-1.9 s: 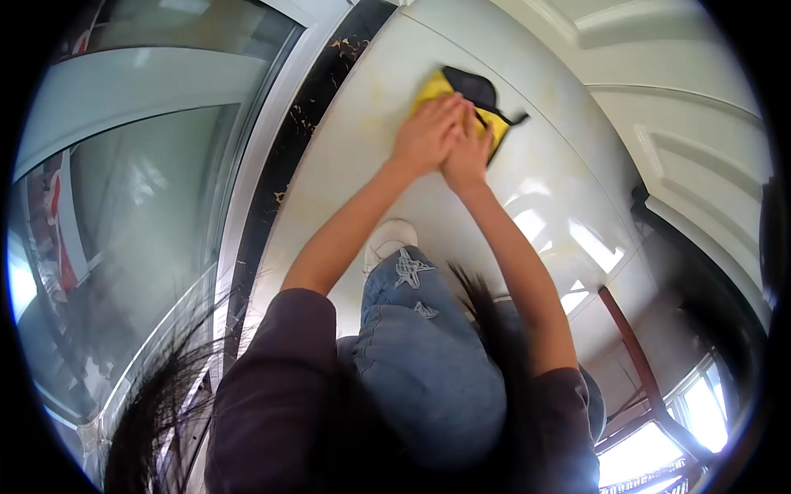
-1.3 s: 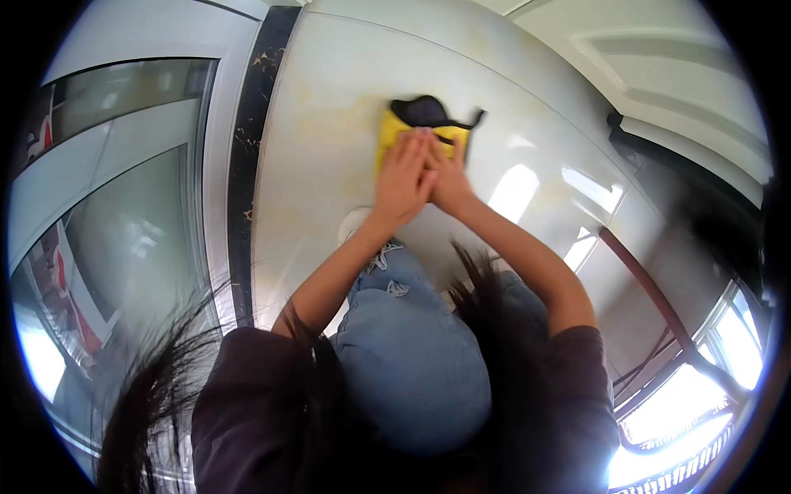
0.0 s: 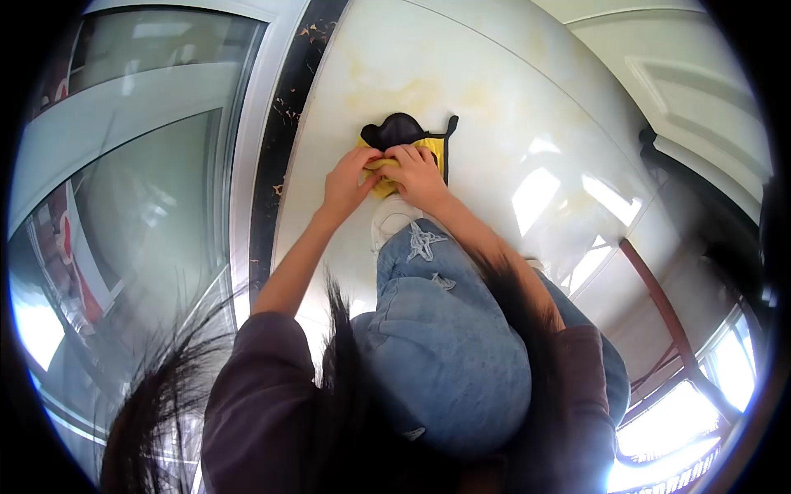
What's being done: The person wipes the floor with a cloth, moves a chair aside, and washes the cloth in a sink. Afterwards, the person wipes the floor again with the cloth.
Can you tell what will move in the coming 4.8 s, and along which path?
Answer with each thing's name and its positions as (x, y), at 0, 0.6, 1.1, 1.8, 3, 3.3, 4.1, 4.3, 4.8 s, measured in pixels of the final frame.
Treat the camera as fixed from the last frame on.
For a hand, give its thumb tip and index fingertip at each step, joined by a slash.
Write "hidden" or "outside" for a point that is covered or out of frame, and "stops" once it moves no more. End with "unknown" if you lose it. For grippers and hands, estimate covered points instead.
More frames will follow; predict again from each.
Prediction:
yellow and black cloth: (408, 148) (434, 146) (357, 76) (384, 98) (526, 190) (407, 142) (337, 139) (344, 147) (527, 243)
left hand: (378, 170)/(381, 148) (408, 169)/(417, 153) (337, 100)/(340, 74) (351, 111)/(352, 93) (517, 177)/(525, 166) (390, 163)/(387, 140) (316, 157)/(316, 136) (325, 171)/(326, 155) (511, 251)/(529, 247)
right hand: (396, 178)/(380, 170) (426, 181)/(414, 170) (343, 116)/(334, 86) (377, 128)/(356, 113) (533, 199)/(522, 178) (417, 164)/(390, 157) (331, 169)/(315, 160) (338, 181)/(323, 172) (503, 246)/(519, 240)

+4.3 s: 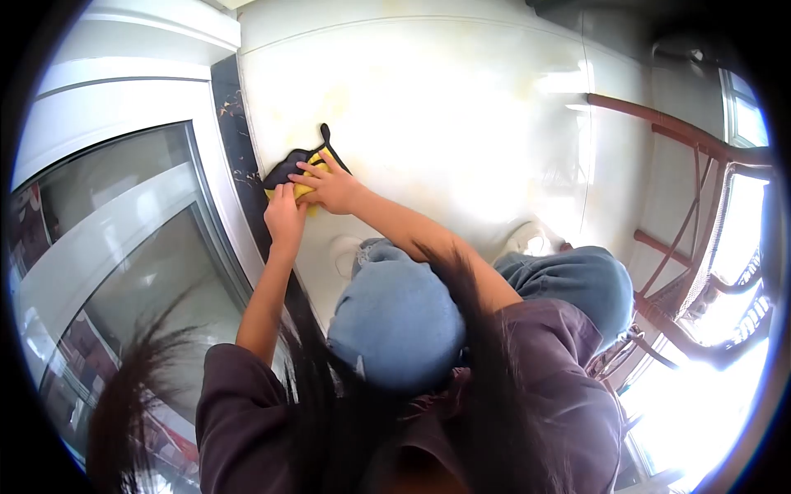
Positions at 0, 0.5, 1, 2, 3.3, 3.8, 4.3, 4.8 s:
yellow and black cloth: (305, 175) (504, 151) (320, 171) (376, 111) (426, 165) (572, 140) (519, 73) (581, 99)
left hand: (303, 202)/(294, 189) (495, 167)/(507, 152) (316, 195)/(318, 169) (385, 157)/(386, 120) (434, 186)/(422, 165) (571, 156)/(578, 147) (520, 93)/(523, 68) (575, 111)/(587, 101)
right hand: (318, 205)/(302, 205) (489, 170)/(497, 155) (324, 200)/(315, 184) (365, 142)/(365, 119) (432, 197)/(418, 181) (556, 157)/(567, 143) (519, 100)/(517, 80) (567, 112)/(580, 100)

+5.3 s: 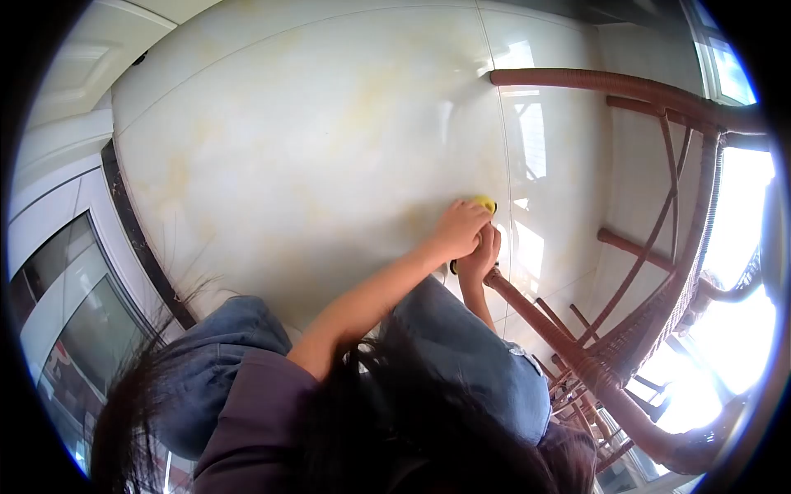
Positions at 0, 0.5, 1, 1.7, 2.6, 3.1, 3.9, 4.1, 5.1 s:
yellow and black cloth: (480, 216) (420, 67) (460, 127) (464, 55) (335, 239) (401, 141) (359, 203) (347, 210) (191, 276)
left hand: (475, 233)/(491, 216) (413, 86)/(416, 58) (449, 154)/(461, 127) (452, 55)/(466, 40) (334, 262)/(317, 245) (389, 170)/(397, 147) (343, 237)/(345, 214) (322, 242)/(328, 219) (198, 299)/(176, 288)
right hand: (461, 232)/(479, 217) (411, 96)/(411, 59) (444, 157)/(453, 128) (429, 70)/(449, 40) (329, 264)/(321, 257) (399, 175)/(390, 142) (376, 231)/(343, 215) (349, 238)/(330, 217) (202, 302)/(185, 293)

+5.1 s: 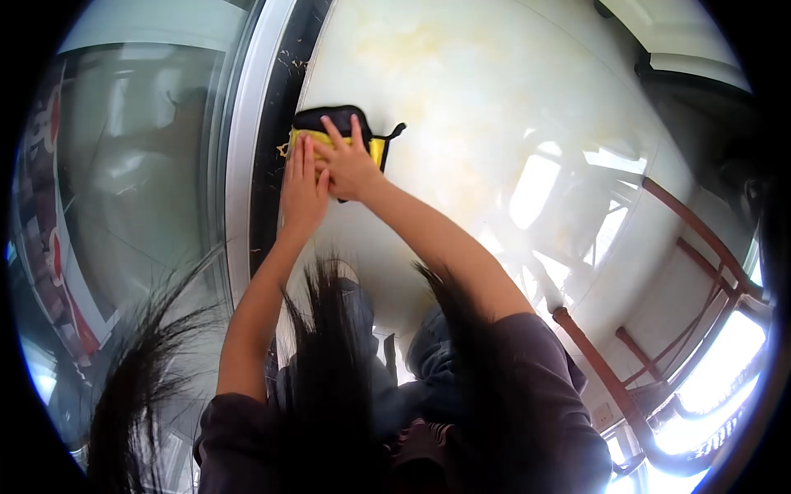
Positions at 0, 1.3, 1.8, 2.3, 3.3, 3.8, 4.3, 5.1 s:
yellow and black cloth: (337, 140) (403, 142) (545, 153) (513, 194) (506, 253) (512, 250) (463, 198) (549, 227)
left hand: (326, 170)/(309, 138) (407, 150)/(402, 114) (553, 177)/(571, 157) (519, 208)/(539, 183) (496, 286)/(518, 254) (495, 286)/(517, 249) (431, 231)/(458, 188) (546, 247)/(555, 220)
right hand: (321, 177)/(306, 153) (385, 182)/(378, 145) (518, 174)/(538, 153) (489, 219)/(501, 192) (475, 281)/(489, 255) (501, 281)/(495, 268) (442, 230)/(446, 208) (522, 241)/(539, 222)

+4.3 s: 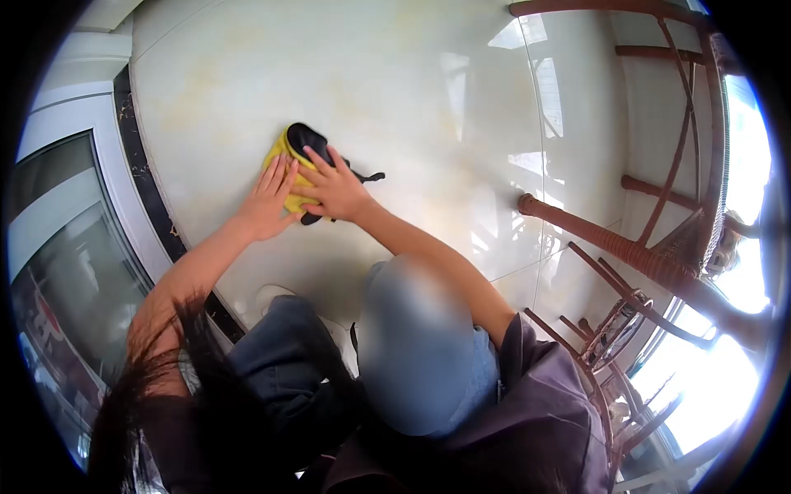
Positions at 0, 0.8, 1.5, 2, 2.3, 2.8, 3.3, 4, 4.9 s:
yellow and black cloth: (303, 167) (410, 127) (499, 186) (456, 122) (321, 211) (247, 239) (199, 266) (474, 176) (385, 121)
left hand: (300, 214)/(292, 162) (423, 148)/(410, 115) (497, 206)/(498, 181) (442, 130)/(438, 107) (297, 234)/(295, 223) (230, 260)/(227, 233) (218, 293)/(203, 272) (453, 216)/(471, 191) (390, 172)/(386, 130)
right hand: (304, 207)/(289, 187) (398, 160)/(399, 130) (482, 199)/(493, 179) (422, 128)/(439, 103) (327, 236)/(301, 226) (254, 254)/(232, 237) (230, 288)/(209, 283) (456, 213)/(459, 186) (385, 169)/(378, 139)

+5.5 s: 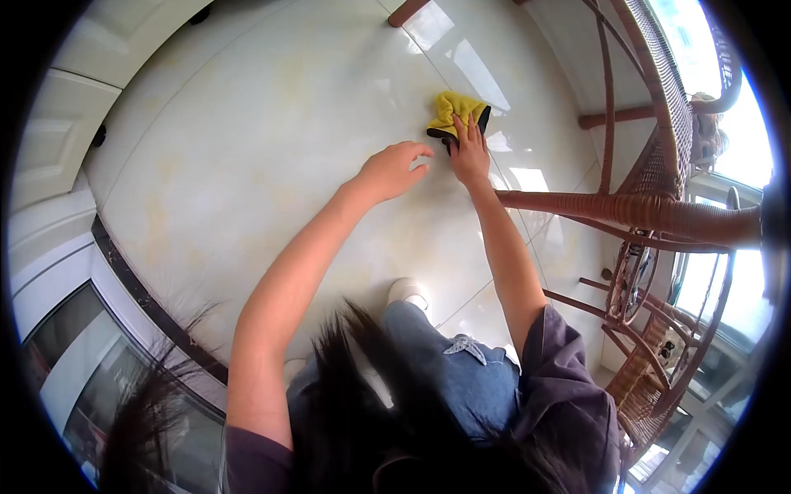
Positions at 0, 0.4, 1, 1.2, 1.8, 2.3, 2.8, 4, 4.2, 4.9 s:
orange-brown wicker armchair: (667, 111) (667, 111) (667, 111) (667, 111) (650, 30) (624, 31) (651, 29) (101, 351) (103, 355) (110, 352)
left hand: (424, 167)/(427, 156) (347, 192)/(354, 186) (487, 400)/(483, 377) (564, 461)/(559, 441) unknown
right hand: (450, 141)/(456, 115) (418, 150)/(431, 111) (455, 416)/(457, 398) (593, 421)/(582, 408) unknown

